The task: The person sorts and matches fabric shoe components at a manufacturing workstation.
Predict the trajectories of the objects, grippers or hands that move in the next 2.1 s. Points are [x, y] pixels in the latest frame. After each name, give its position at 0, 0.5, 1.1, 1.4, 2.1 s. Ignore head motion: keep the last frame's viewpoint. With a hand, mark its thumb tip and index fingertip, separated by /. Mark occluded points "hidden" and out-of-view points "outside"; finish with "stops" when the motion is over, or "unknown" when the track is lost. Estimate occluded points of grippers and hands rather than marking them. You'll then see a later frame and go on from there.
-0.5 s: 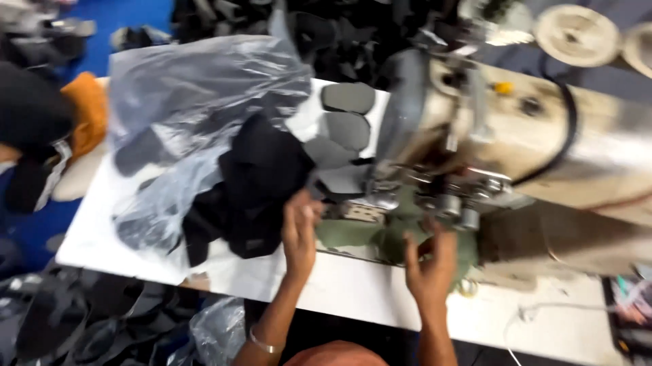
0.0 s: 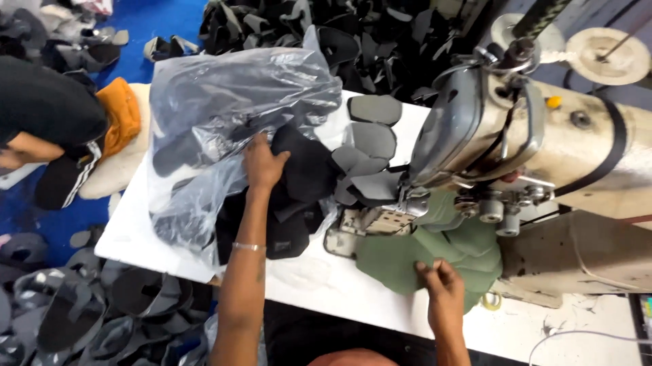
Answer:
black fabric shoe piece: [304, 167] [377, 317] [391, 270] [378, 242] [367, 246]
green fabric shoe piece with gray backing: [397, 261] [395, 269] [380, 259] [372, 253] [370, 263]
left hand: [286, 154]/[264, 135] [387, 280]/[390, 271] [392, 264]/[374, 242] [348, 271]/[360, 246] [369, 266]/[370, 256]
right hand: [421, 272]/[422, 275] [406, 269]/[402, 262] [404, 271]/[395, 263] [396, 296]/[385, 290] [397, 267]/[397, 280]

